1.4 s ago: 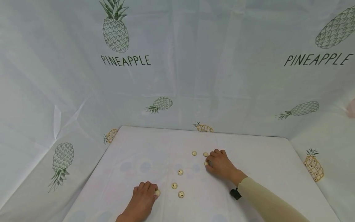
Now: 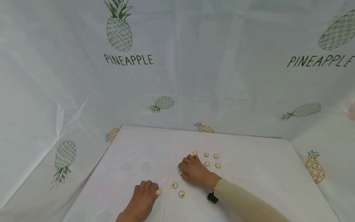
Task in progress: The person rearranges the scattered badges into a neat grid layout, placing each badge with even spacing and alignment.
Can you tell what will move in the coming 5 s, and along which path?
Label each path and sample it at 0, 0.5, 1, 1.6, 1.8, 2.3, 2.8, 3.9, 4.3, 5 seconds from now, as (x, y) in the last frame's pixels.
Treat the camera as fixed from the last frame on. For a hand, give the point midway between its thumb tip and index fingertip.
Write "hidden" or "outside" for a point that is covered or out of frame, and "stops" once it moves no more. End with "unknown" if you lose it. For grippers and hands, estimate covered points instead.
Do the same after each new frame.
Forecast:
round cream badge: (180, 172) (183, 171) (184, 172) (183, 172) (184, 172) (190, 166) (199, 163) (195, 162) stops
right hand: (181, 173) (184, 174) (184, 174) (184, 175) (184, 174) (192, 169) (201, 165) (197, 165) stops

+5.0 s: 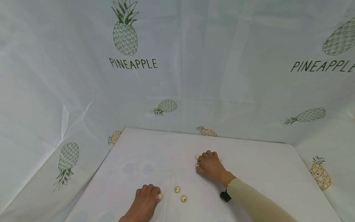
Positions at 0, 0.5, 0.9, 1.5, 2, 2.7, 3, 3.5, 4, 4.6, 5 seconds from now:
round cream badge: (184, 199) (184, 199) (184, 199) (185, 198) (188, 193) (188, 193) (188, 194) (188, 194) (189, 188) (215, 183) (227, 184)
right hand: (200, 168) (194, 177) (186, 193) (185, 202) (189, 196) (190, 198) (189, 199) (190, 198) (192, 192) (218, 186) (230, 187)

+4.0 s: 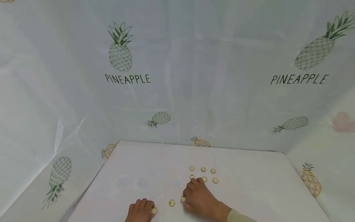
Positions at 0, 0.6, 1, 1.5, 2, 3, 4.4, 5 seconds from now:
round cream badge: (184, 199) (209, 192) (221, 193) (218, 192) (218, 192) hidden (218, 191) (218, 191)
right hand: (186, 203) (212, 196) (224, 196) (221, 196) (220, 195) (216, 187) (171, 205) (173, 204)

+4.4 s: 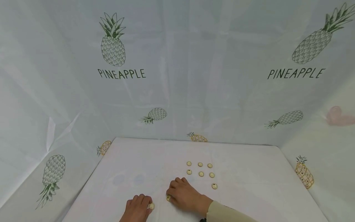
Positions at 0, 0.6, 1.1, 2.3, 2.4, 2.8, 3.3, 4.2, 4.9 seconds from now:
round cream badge: (169, 198) (170, 197) (171, 197) (181, 191) (183, 189) (196, 184) (208, 184) (202, 185) (202, 185)
right hand: (168, 201) (171, 199) (171, 201) (185, 192) (187, 191) (199, 186) (210, 187) (204, 188) (204, 188)

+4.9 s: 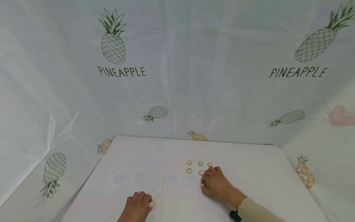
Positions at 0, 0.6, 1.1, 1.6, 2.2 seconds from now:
round cream badge: (151, 204) (158, 195) (174, 186) (189, 184) (191, 184)
left hand: (151, 212) (158, 201) (174, 192) (188, 189) (190, 188)

